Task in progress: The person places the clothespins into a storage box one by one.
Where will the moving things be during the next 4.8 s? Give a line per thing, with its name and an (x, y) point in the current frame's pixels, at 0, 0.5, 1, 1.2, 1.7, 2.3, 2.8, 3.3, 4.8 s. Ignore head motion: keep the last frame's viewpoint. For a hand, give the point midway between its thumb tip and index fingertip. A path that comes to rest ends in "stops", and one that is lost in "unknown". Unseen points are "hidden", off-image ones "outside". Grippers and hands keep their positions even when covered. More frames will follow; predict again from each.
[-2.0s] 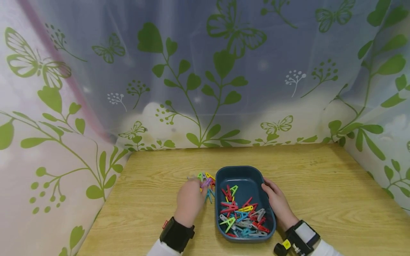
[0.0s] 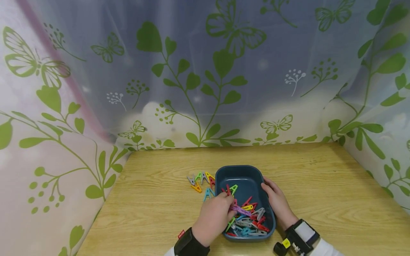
light blue clothespin: (208, 194) (208, 194) (208, 194) (208, 194) (208, 194) (207, 183) (226, 192) (228, 197) (222, 196)
left hand: (233, 207) (212, 188) (204, 193) (204, 196) (203, 196) (203, 186) (220, 192) (222, 196) (195, 183)

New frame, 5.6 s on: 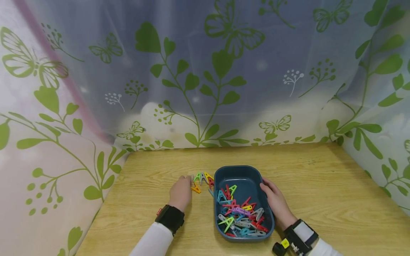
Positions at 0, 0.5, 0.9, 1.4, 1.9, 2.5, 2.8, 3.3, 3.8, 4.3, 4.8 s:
orange clothespin: (196, 188) (196, 188) (197, 189) (198, 191) (199, 183) (218, 190) (222, 192) (226, 198) (224, 203) stops
left hand: (191, 182) (189, 185) (190, 186) (193, 187) (195, 183) (212, 191) (217, 192) (220, 195) (217, 191) (196, 178) (189, 177)

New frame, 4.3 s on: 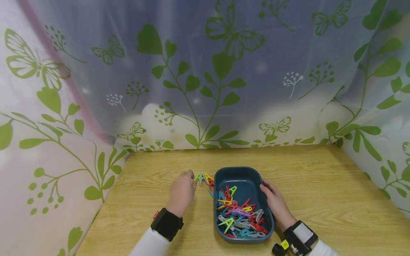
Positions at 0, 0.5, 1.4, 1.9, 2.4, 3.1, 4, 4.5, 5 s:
gray clothespin: (190, 181) (190, 181) (189, 184) (191, 186) (196, 178) (233, 198) (235, 209) (234, 212) (234, 212)
left hand: (196, 179) (190, 178) (186, 180) (187, 181) (190, 176) (227, 195) (228, 201) (210, 185) (209, 188)

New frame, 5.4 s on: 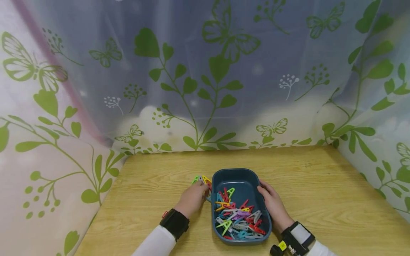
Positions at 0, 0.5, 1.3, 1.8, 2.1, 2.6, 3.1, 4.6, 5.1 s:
light blue clothespin: (209, 198) (206, 197) (230, 206) (245, 223) (247, 229) stops
red clothespin: (209, 185) (209, 185) (209, 185) (209, 185) (209, 185) (209, 185) (209, 185) (204, 183) (222, 186)
left hand: (206, 192) (200, 193) (221, 202) (237, 216) (241, 220) (223, 194) (204, 183) (197, 184) (215, 188)

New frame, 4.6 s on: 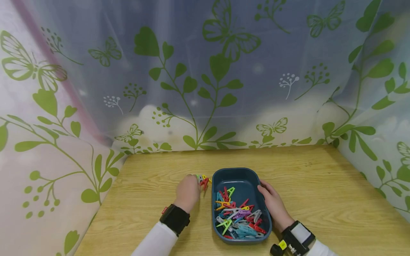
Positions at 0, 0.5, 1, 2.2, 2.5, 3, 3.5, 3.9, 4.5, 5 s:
red clothespin: (204, 183) (222, 186) (234, 203) (234, 197) stops
left hand: (197, 184) (215, 187) (227, 200) (215, 189) (200, 180) (198, 183) (198, 183) (198, 184) (194, 181) (204, 186)

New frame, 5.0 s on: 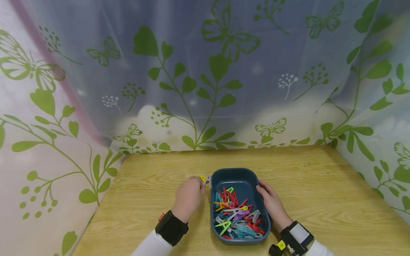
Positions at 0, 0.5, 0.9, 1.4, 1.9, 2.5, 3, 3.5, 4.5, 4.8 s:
gray clothespin: (207, 181) (220, 196) (225, 200) (224, 198) (224, 199) (224, 199) (224, 199) (224, 199) (224, 199) hidden
green clothespin: (194, 179) (194, 179) (194, 179) (194, 179) (194, 179) (194, 179) (194, 179) (193, 180) (221, 190) (227, 199)
left hand: (203, 186) (214, 200) (219, 203) (218, 198) (197, 181) (189, 180) (191, 181) (187, 179) (214, 191) (219, 198)

